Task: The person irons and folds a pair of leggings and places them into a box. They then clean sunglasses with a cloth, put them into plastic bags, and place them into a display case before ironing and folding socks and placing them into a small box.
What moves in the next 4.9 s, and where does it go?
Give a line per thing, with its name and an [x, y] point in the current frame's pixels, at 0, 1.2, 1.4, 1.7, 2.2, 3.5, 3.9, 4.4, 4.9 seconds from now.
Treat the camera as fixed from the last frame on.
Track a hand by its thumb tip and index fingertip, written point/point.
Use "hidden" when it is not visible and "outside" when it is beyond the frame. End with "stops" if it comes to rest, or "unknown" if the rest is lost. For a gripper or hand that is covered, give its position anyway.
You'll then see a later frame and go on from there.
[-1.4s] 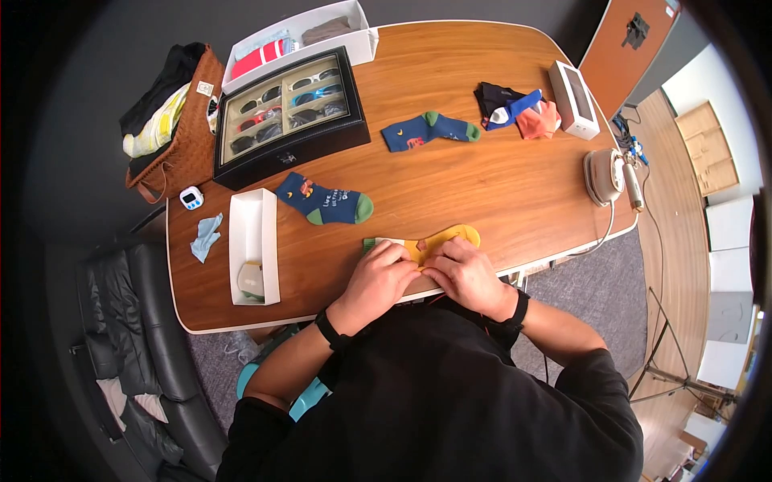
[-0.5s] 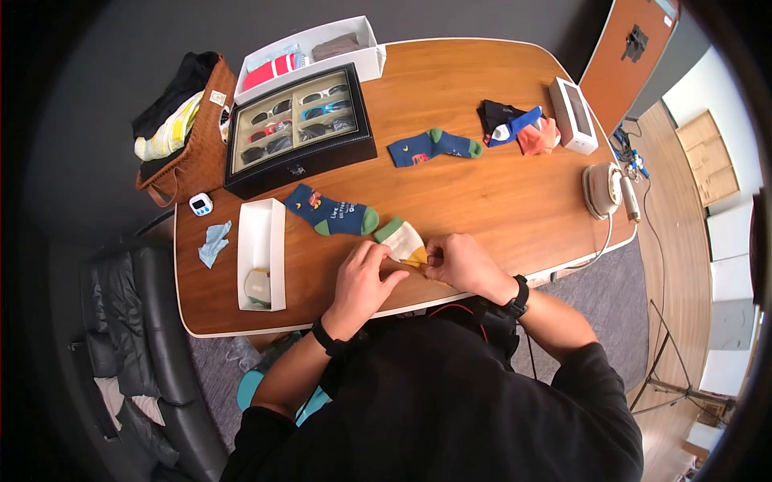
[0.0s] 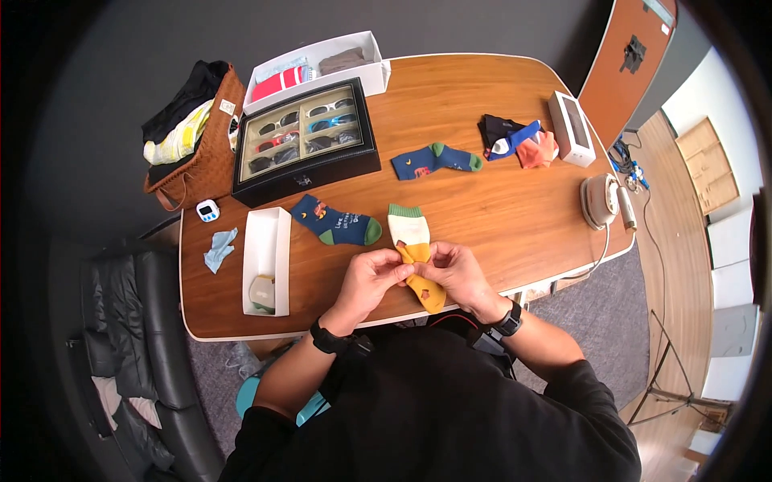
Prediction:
yellow and cream socks with green cuffs: [416, 258] [420, 286] [420, 286] [418, 279] [414, 274] [415, 276] [414, 271] [410, 271] [389, 279]
left hand: [408, 266]/[411, 263] [391, 271]/[401, 271] [391, 272]/[403, 273] [395, 266]/[402, 260] [401, 264]/[401, 244] [402, 278]/[407, 256] [399, 280]/[405, 255] [389, 279]/[399, 273] [391, 298]/[384, 267]
right hand: [414, 267]/[412, 263] [430, 266]/[421, 276] [431, 266]/[421, 277] [434, 267]/[417, 263] [422, 268]/[420, 248] [429, 276]/[420, 260] [419, 279]/[412, 252] [433, 266]/[415, 246] [397, 286]/[391, 257]

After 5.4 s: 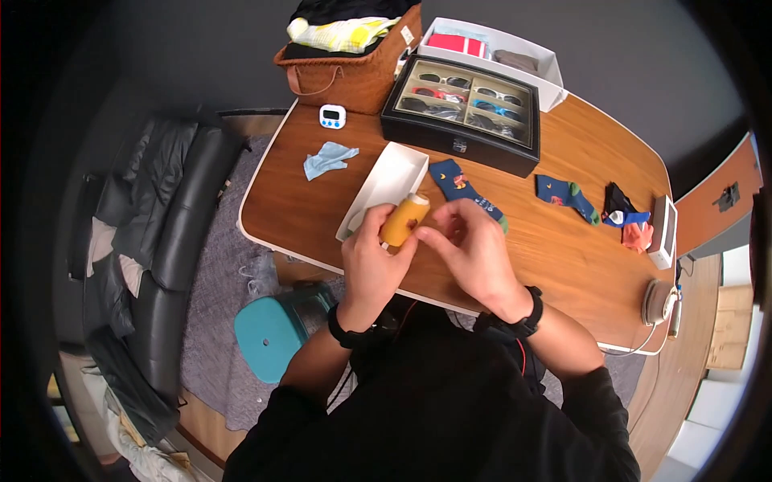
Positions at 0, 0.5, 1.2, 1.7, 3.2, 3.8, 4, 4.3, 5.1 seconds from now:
yellow and cream socks with green cuffs: [404, 222] [368, 193] [382, 176] [382, 178] [366, 221] [362, 224] [365, 228] stops
rolled cream socks: [356, 223] [367, 226] [383, 231] [375, 235] hidden hidden [369, 253] [365, 254] [358, 255]
left hand: [418, 231]/[398, 210] [372, 211]/[349, 186] [365, 234]/[384, 215] [368, 224]/[369, 219] [357, 262]/[363, 239] [361, 264]/[366, 244] [360, 265]/[366, 244] [359, 261]/[361, 238] [354, 265]/[359, 240]
right hand: [421, 233]/[442, 220] [359, 205]/[375, 197] [393, 184]/[398, 167] [396, 185]/[396, 171] [375, 229]/[373, 214] [375, 230]/[376, 224] [377, 234]/[378, 229] [378, 237]/[376, 228] [377, 240]/[379, 230]

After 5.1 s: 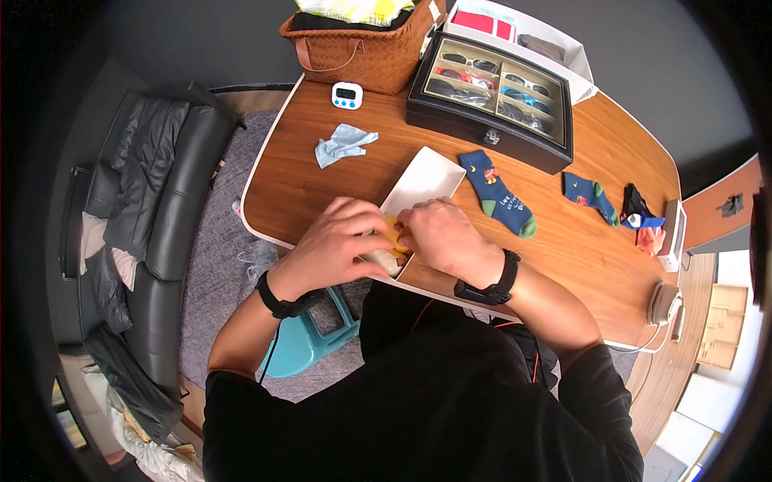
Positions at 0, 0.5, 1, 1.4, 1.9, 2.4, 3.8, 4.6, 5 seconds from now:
yellow and cream socks with green cuffs: [394, 234] [392, 236] [385, 235] hidden hidden hidden [423, 234] stops
rolled cream socks: [387, 259] [390, 265] hidden hidden hidden hidden [413, 260] stops
left hand: [384, 272]/[389, 243] [379, 276]/[388, 257] [381, 270]/[387, 249] [387, 267]/[390, 232] [388, 261]/[394, 237] [393, 260]/[398, 220] [415, 288]/[423, 209] [420, 288]/[423, 228] [427, 284]/[429, 207]
right hand: [405, 240]/[406, 228] [406, 237]/[404, 227] [393, 266]/[400, 244] [389, 271]/[402, 237] [400, 266]/[403, 229] [399, 265]/[408, 238] [523, 232]/[530, 211] [515, 236]/[521, 201] [516, 235]/[523, 202]

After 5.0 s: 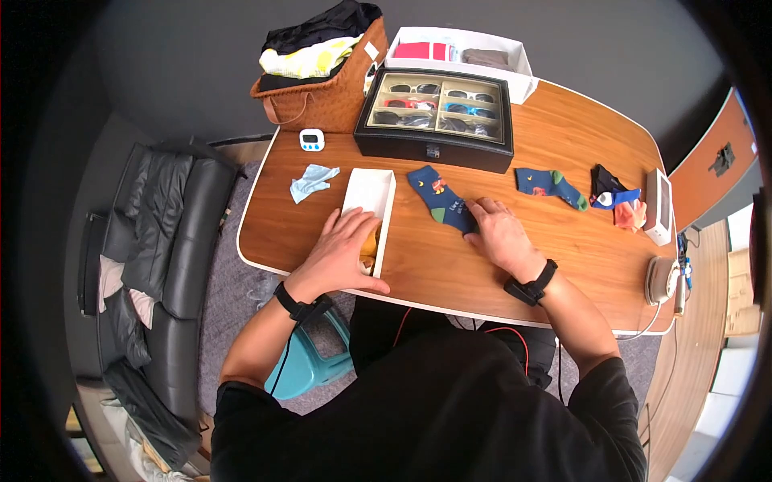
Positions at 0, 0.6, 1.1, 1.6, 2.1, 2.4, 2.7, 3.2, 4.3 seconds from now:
navy sock with green heel and toe: [448, 204] [517, 262] [526, 268] [533, 282] stops
navy sock with green heel and toe: [551, 184] [551, 184] [551, 185] [528, 249] [511, 232] stops
small beige handheld iron: [663, 281] [663, 281] [663, 281] [663, 281] [663, 281] [662, 280] [663, 290] [527, 283] [579, 281]
left hand: [383, 288]/[375, 221] [485, 270]/[494, 241] [489, 287]/[497, 246] [514, 250]/[512, 234] [506, 254]/[510, 222] [481, 314]/[503, 279] [485, 319]/[503, 282] [485, 315]/[495, 283] [485, 313]/[491, 283]
right hand: [471, 236]/[471, 203] [551, 266]/[541, 246] [569, 199]/[567, 192] [550, 247]/[548, 242] [618, 238]/[629, 230] [671, 282]/[671, 297] [674, 301]/[670, 290] [532, 298]/[532, 269] [585, 294]/[589, 267]

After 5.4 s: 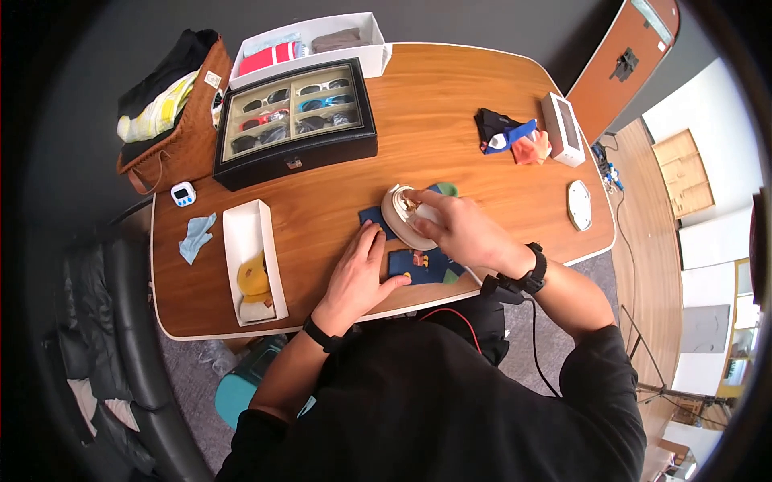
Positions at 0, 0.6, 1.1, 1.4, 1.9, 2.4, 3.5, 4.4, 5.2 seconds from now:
navy sock with green heel and toe: [431, 265] [431, 265] [431, 265] [431, 265] [431, 265] [431, 265] [390, 211] [385, 222] [407, 221]
navy sock with green heel and toe: [381, 219] [381, 219] [381, 219] [381, 219] [381, 219] [381, 219] [381, 219] [402, 231] [409, 257]
small beige handheld iron: [411, 216] [438, 206] [472, 194] [568, 193] [587, 202] stops
left hand: [406, 278]/[381, 232] [405, 280]/[381, 235] [405, 286]/[383, 236] [401, 285]/[382, 235] [404, 288]/[382, 236] [403, 272]/[400, 247] [341, 199]/[340, 204] [370, 225]/[368, 205] [385, 229]/[379, 215]
right hand: [419, 223]/[410, 193] [452, 205]/[444, 182] [487, 194]/[480, 168] [587, 195]/[580, 177] [604, 194]/[600, 184] [491, 240]/[495, 227] [436, 205]/[438, 189] [403, 218]/[401, 199] [416, 237]/[410, 235]

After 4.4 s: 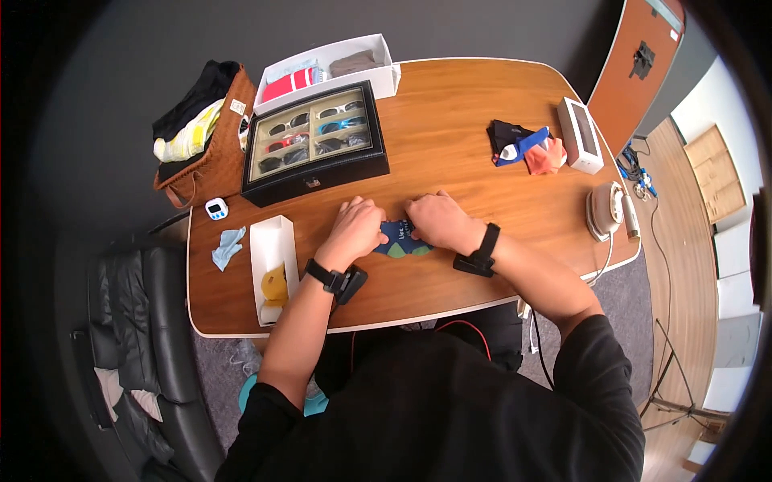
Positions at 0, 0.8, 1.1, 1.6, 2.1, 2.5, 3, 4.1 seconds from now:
navy sock with green heel and toe: [396, 236] [404, 235] [393, 208] [419, 248] [422, 240] [423, 238] [426, 242] [415, 265]
navy sock with green heel and toe: [416, 245] [414, 270] [405, 230] [403, 239] [404, 236] [404, 234] [406, 240] [408, 239]
left hand: [383, 239]/[381, 220] [385, 242]/[383, 229] [393, 217]/[394, 197] [391, 286]/[403, 276] [399, 279]/[398, 272] [401, 287]/[401, 272] [403, 281]/[405, 270] [401, 278]/[405, 259]
right hand: [414, 232]/[413, 214] [413, 250]/[409, 248] [420, 222]/[421, 207] [427, 248]/[432, 235] [415, 284]/[418, 269] [413, 270]/[422, 266] [417, 286]/[417, 275] [415, 271]/[415, 255]

